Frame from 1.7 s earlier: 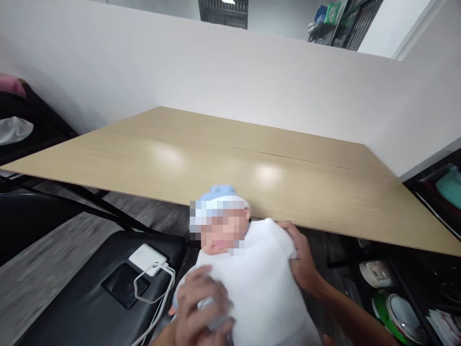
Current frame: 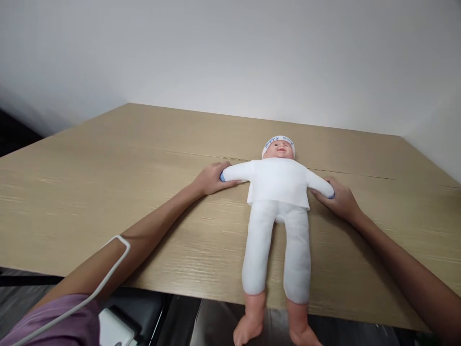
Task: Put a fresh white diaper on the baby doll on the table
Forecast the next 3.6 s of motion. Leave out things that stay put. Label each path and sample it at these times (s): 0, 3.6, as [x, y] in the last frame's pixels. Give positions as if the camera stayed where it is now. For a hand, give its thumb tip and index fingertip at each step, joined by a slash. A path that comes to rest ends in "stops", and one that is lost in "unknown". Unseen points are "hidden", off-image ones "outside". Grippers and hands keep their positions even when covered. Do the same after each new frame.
baby doll in white clothes: [279, 199] [288, 172]
left hand: [240, 183]/[232, 174] outside/[269, 336]
right hand: [313, 191]/[319, 187] [305, 339]/[304, 306]

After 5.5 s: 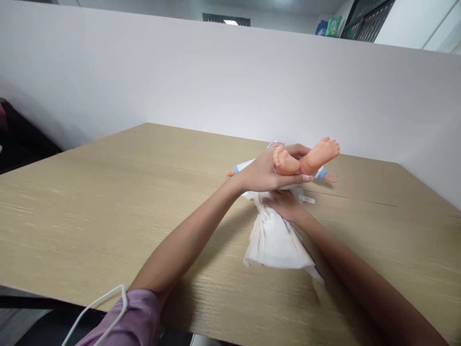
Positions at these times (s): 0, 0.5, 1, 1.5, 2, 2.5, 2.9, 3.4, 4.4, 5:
baby doll in white clothes: [282, 175] [280, 173] [286, 184] [279, 181] [282, 200] stops
white diaper: [275, 226] [274, 220] [276, 222] [276, 222] [276, 222] [281, 209] [282, 184] [277, 208] [275, 213] [276, 215]
left hand: [314, 181]/[314, 168] [312, 197]/[318, 178] [269, 227]/[284, 207] [240, 235]/[260, 225] [254, 238]/[259, 230] [266, 205]/[260, 207] [276, 163]/[273, 168] [266, 181]/[263, 189] [305, 205]/[300, 192] [299, 205]/[302, 185]
right hand: [265, 195]/[265, 184] [289, 207]/[289, 198] unknown

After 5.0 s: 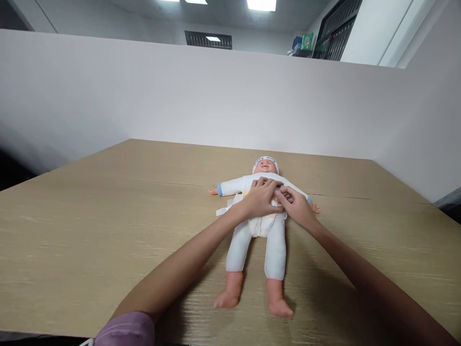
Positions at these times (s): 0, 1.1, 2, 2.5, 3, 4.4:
left hand: [282, 208]/[284, 189] [227, 198]/[222, 205] [252, 194]/[246, 192] [255, 233]/[245, 233] [260, 232]/[248, 235] [256, 223]/[252, 225]
right hand: [275, 194]/[277, 198] [249, 197]/[259, 197] [263, 189]/[264, 187] [272, 238]/[276, 243] [264, 243]/[267, 239] [269, 228]/[273, 231]

